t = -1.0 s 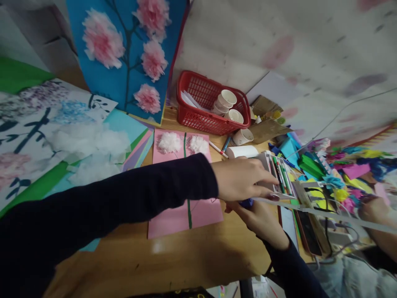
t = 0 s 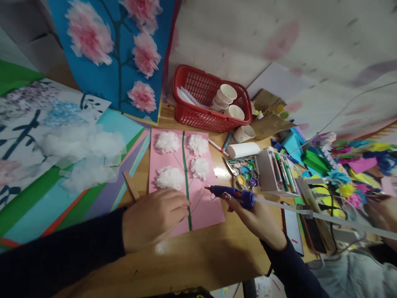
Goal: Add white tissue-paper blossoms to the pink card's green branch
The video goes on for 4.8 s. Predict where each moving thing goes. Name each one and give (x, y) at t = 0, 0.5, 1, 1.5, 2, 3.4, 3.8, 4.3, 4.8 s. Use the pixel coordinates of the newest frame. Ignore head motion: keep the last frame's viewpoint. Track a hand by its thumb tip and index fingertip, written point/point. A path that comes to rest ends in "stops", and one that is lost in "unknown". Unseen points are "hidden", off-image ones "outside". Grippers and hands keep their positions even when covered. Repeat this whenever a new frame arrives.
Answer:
blue hot glue gun: (234, 196) (231, 195) (234, 201) (233, 201) (239, 205) (239, 206) (240, 206) (242, 202) (243, 202)
left hand: (184, 212)/(192, 215) (171, 223)/(187, 221) (169, 223)/(186, 220) (169, 222)/(187, 221) (181, 214)/(192, 220) unknown
right hand: (226, 195)/(230, 209) (223, 195)/(224, 205) (222, 202)/(225, 211) (225, 201)/(231, 213) (229, 207)/(228, 211) (230, 206)/(231, 214) (229, 206)/(225, 206) (232, 203)/(230, 205) (233, 202)/(233, 206)

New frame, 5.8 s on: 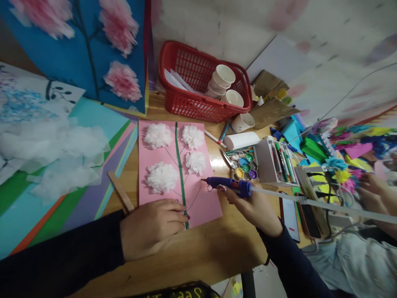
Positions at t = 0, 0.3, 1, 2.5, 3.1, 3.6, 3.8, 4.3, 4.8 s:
blue hot glue gun: (233, 185) (235, 186) (240, 190) (237, 203) (246, 199) (243, 196) (247, 195) (239, 190) (242, 189)
left hand: (178, 229)/(190, 233) (179, 229)/(190, 232) (179, 229)/(189, 232) (178, 228)/(190, 231) (191, 260)/(202, 226) (187, 255)/(200, 224) (188, 255)/(201, 224) (187, 254)/(202, 225) (191, 255)/(202, 224)
right hand: (222, 188)/(226, 198) (225, 188)/(225, 194) (229, 191)/(232, 202) (228, 204)/(227, 209) (233, 199)/(235, 209) (235, 197)/(235, 206) (235, 194)/(233, 202) (233, 193)/(224, 188) (233, 189)/(226, 186)

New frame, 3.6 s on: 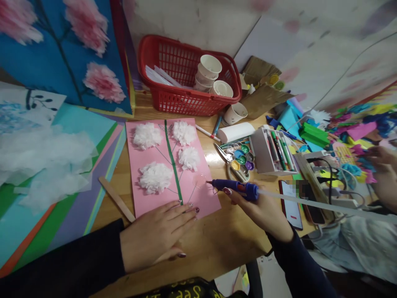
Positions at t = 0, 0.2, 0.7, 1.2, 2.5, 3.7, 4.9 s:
blue hot glue gun: (238, 189) (241, 187) (234, 183) (237, 181) (244, 187) (237, 200) (237, 203)
left hand: (185, 253)/(197, 221) (186, 252)/(198, 220) (185, 252)/(199, 221) (188, 252)/(199, 221) (191, 245)/(201, 219) (190, 245)/(200, 220) (191, 250)/(199, 220)
right hand: (229, 190)/(231, 200) (229, 188)/(229, 195) (227, 186)/(219, 182) (227, 183)/(220, 180) (231, 187)/(232, 195) (224, 201)/(236, 211) (220, 204)/(235, 217)

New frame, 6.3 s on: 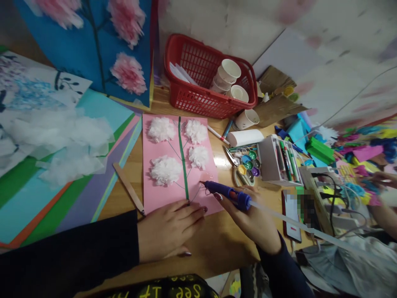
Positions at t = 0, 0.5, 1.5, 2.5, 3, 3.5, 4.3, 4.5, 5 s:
blue hot glue gun: (231, 195) (234, 197) (239, 207) (248, 196) (249, 192) (242, 189) (247, 193) (243, 191) (250, 200)
right hand: (220, 196)/(224, 205) (222, 198)/(224, 205) (223, 206)/(236, 218) (236, 195)/(241, 206) (236, 190)/(241, 202) (230, 188)/(237, 200) (233, 191)/(241, 204) (232, 191)/(240, 205) (234, 198)/(239, 208)

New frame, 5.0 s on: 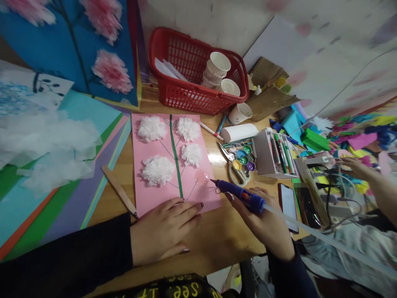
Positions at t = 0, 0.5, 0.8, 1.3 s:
right hand: (228, 194)/(233, 203) (232, 193)/(233, 202) (228, 193)/(229, 199) (230, 190)/(223, 192)

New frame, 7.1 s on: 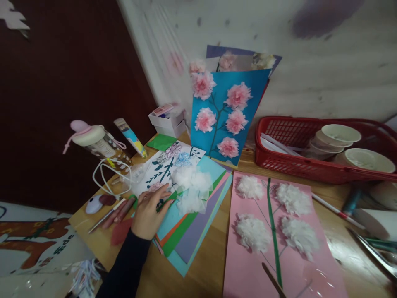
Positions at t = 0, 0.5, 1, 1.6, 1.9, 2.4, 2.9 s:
small white tissue-paper piece: hidden hidden (268, 264) outside outside outside (306, 279)
left hand: (167, 197)/(167, 186) (168, 193)/(156, 174) (282, 258)/(266, 228) outside/(322, 280) (331, 297)/(321, 287) (323, 297)/(309, 270) (316, 276)/(299, 251)

